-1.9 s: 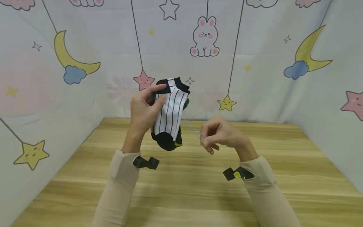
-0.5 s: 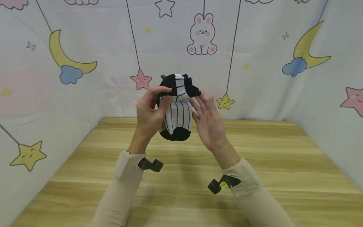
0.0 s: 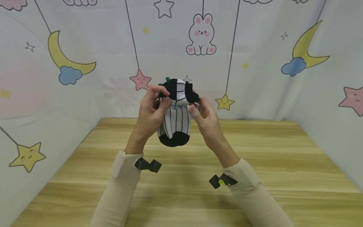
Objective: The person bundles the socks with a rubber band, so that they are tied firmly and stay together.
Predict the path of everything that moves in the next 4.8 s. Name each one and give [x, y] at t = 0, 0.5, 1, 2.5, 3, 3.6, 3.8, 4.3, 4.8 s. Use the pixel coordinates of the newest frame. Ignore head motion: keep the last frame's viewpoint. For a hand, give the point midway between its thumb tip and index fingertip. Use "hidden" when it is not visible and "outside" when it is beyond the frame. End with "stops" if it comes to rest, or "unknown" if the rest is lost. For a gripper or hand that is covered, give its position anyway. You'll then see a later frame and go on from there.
bundle of striped and dark green socks: [176, 112] [179, 119] [181, 127] [179, 128] [181, 118] [184, 118] stops
blue rubber band: [184, 105] [186, 109] [196, 108] [184, 106] [183, 105] [188, 108] stops
left hand: [165, 97] [171, 103] [182, 112] [182, 100] [176, 96] [184, 112] stops
right hand: [189, 98] [193, 97] [186, 105] [183, 111] [189, 105] [193, 103] stops

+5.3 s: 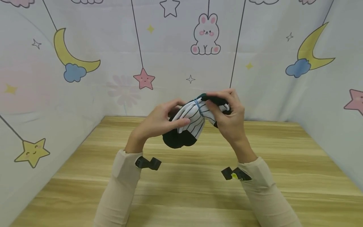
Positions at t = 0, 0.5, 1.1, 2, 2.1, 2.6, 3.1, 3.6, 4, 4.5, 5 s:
bundle of striped and dark green socks: [194, 115] [199, 112] [204, 108] [199, 110] [198, 111] [196, 118] [196, 117] [196, 120] [195, 121] [195, 124] [193, 129]
blue rubber band: [199, 107] [207, 103] [213, 99] [208, 105] [207, 107] [205, 115] [204, 115] [203, 118] [203, 120] [203, 123] [201, 129]
left hand: [187, 116] [181, 114] [184, 110] [178, 107] [176, 106] [172, 106] [170, 106] [172, 110] [175, 113] [175, 118] [176, 123]
right hand: [204, 100] [214, 93] [220, 90] [214, 98] [212, 101] [210, 114] [214, 112] [213, 116] [213, 118] [212, 120] [209, 125]

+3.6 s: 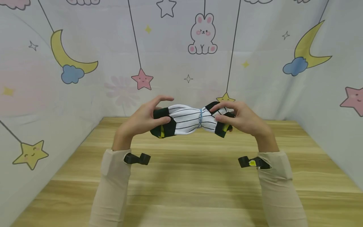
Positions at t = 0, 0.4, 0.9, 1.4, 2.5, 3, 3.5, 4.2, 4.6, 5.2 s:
bundle of striped and dark green socks: [193, 119] [193, 121] [193, 124] [191, 129] [190, 137] [188, 142] [188, 147] stops
blue rubber band: [200, 118] [200, 120] [200, 122] [199, 128] [197, 137] [195, 142] [194, 147] stops
left hand: [169, 110] [172, 113] [173, 118] [174, 123] [175, 130] [175, 134] [174, 139] [174, 144] stops
right hand: [210, 115] [210, 117] [209, 120] [207, 125] [202, 134] [201, 138] [201, 142] [202, 144] stops

